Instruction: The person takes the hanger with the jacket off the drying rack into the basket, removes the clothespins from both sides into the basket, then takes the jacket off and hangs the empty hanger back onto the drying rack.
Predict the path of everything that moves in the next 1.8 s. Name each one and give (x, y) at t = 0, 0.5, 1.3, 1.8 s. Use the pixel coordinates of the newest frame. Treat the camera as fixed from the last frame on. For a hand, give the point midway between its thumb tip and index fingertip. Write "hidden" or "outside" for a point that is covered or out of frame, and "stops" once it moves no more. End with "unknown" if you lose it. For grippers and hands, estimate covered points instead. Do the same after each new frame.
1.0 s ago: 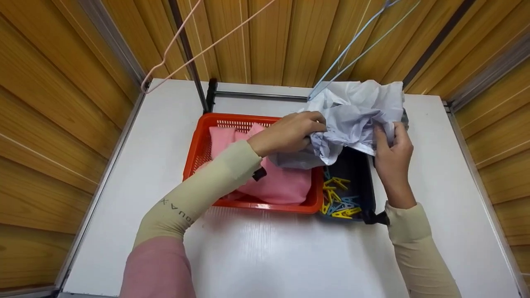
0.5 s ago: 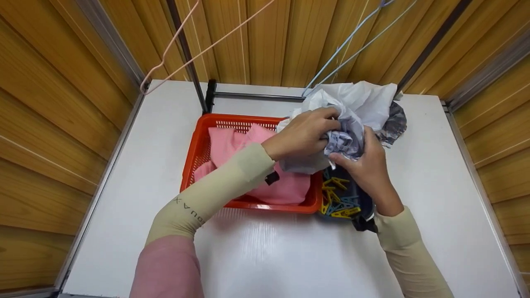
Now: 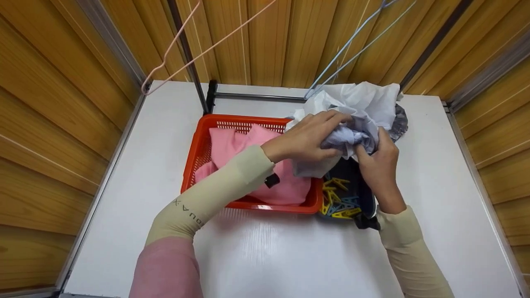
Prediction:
gray and white patterned jacket: (354, 120) (353, 132) (343, 129) hidden
left hand: (350, 139) (354, 141) (333, 134) unknown
right hand: (368, 138) (357, 142) (336, 150) unknown

